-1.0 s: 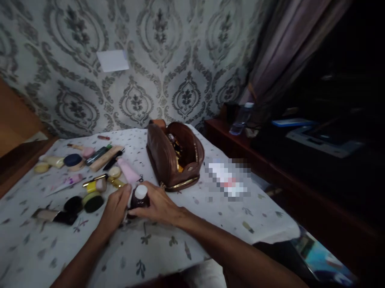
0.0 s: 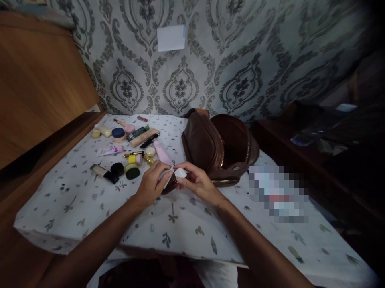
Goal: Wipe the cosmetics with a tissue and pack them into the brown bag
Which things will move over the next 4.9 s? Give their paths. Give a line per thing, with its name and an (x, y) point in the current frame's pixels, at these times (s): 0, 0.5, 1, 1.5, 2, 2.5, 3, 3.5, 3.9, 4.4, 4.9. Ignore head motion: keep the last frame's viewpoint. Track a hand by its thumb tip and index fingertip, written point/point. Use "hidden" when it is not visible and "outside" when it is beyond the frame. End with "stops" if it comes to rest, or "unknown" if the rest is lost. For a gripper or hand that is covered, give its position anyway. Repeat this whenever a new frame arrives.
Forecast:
dark red bottle with white cap: (173, 180) (173, 182) (210, 155) (247, 126) (237, 146) hidden hidden hidden (230, 152) stops
white tissue: (168, 174) (168, 171) (169, 174) (170, 177) (171, 178) (170, 179) (170, 178) (171, 179) (167, 176) (162, 171) (163, 169)
left hand: (170, 171)/(171, 173) (166, 170)/(167, 176) (168, 172)/(169, 176) (169, 176)/(169, 174) (170, 177)/(169, 174) (168, 178)/(168, 175) (169, 178)/(169, 176) (169, 178)/(169, 176) (171, 177)/(170, 179) (162, 170)/(164, 172) (160, 168)/(162, 169)
right hand: (176, 179)/(174, 170) (177, 178)/(173, 169) (225, 151)/(221, 144) (260, 116)/(253, 111) (247, 141)/(239, 142) (235, 145)/(230, 144) (234, 147)/(228, 147) (233, 142)/(229, 141) (187, 206)/(202, 218) (163, 164)/(170, 181) (162, 170)/(166, 180)

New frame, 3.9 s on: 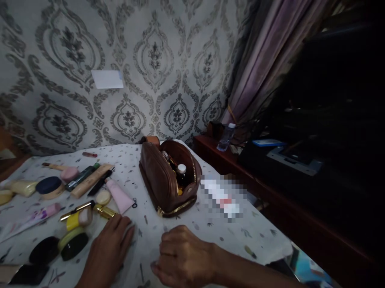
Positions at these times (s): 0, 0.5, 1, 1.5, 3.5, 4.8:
white tissue: (124, 226) (114, 225) (118, 220) (101, 220) outside (96, 238)
foundation bottle with black cap: (21, 275) (21, 275) (21, 275) (21, 275) (101, 251) (118, 227)
left hand: (130, 226)/(130, 227) (116, 222)/(120, 223) (114, 220)/(116, 220) (100, 215)/(103, 217) outside/(94, 273) (109, 226)/(109, 228)
right hand: (150, 268)/(170, 272) (112, 221)/(126, 237) (113, 227)/(121, 237) (113, 240)/(110, 233) outside/(90, 273) (113, 241)/(115, 242)

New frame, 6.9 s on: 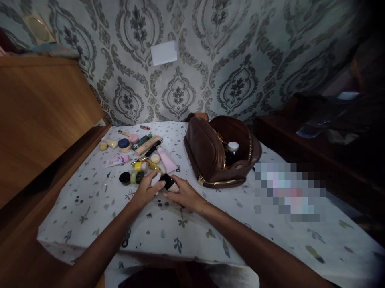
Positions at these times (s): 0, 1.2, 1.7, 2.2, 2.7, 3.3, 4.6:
white tissue: (156, 180) (172, 187) (152, 179) (154, 177) (150, 181) (152, 174) (152, 176)
foundation bottle with black cap: (171, 185) (172, 183) (168, 187) (169, 186) (164, 191) (167, 187) (171, 188)
left hand: (164, 179)/(162, 180) (171, 186)/(173, 186) (158, 174)/(157, 176) (157, 173)/(157, 174) (157, 169)/(153, 173) (155, 170)/(157, 169) (156, 172)/(157, 172)
right hand: (162, 194)/(165, 187) (172, 173)/(161, 179) (168, 194)/(159, 175) (164, 186)/(164, 182) (163, 193)/(158, 185) (168, 181)/(164, 175) (169, 176)/(166, 179)

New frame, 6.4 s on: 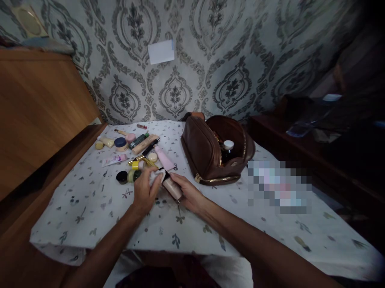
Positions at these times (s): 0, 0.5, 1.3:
white tissue: (158, 175) (184, 197) (163, 185)
foundation bottle with black cap: (171, 186) (178, 174) (178, 177)
left hand: (161, 174)/(159, 171) (185, 200)/(182, 188) (165, 177)/(168, 175)
right hand: (168, 173)/(167, 176) (175, 167)/(174, 173) (174, 177)/(171, 168)

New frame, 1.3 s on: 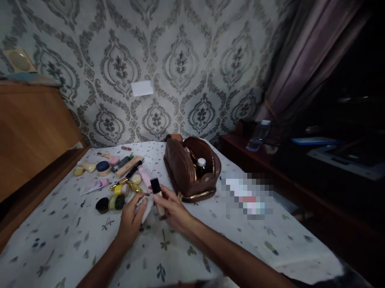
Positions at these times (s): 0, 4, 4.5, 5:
foundation bottle with black cap: (158, 197) (208, 168) stops
right hand: (154, 196)/(152, 189) (221, 179)/(213, 187) (212, 186)/(206, 186) (207, 187)/(203, 184)

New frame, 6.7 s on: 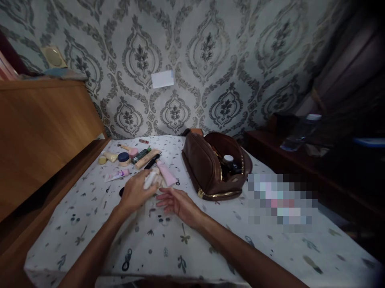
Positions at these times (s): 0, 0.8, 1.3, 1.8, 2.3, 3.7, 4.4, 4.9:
white tissue: (150, 178) (168, 194) (155, 200) (162, 190) (160, 187) (162, 195) (166, 201) (161, 191)
small jar with yellow cap: hidden hidden (164, 194) (167, 194) (168, 191) (162, 205) (164, 203) (171, 190)
left hand: (155, 182)/(154, 174) (167, 188)/(171, 190) (161, 180)/(164, 188) (167, 192)/(171, 184) (165, 189)/(166, 184) (158, 193)/(165, 195) (159, 196)/(173, 199) (154, 189)/(165, 186)
right hand: (168, 187)/(160, 192) (162, 204)/(164, 196) (162, 203)/(163, 188) (163, 200)/(163, 188) (165, 197)/(166, 187) (163, 216)/(163, 181) (162, 207)/(164, 185) (170, 192)/(168, 185)

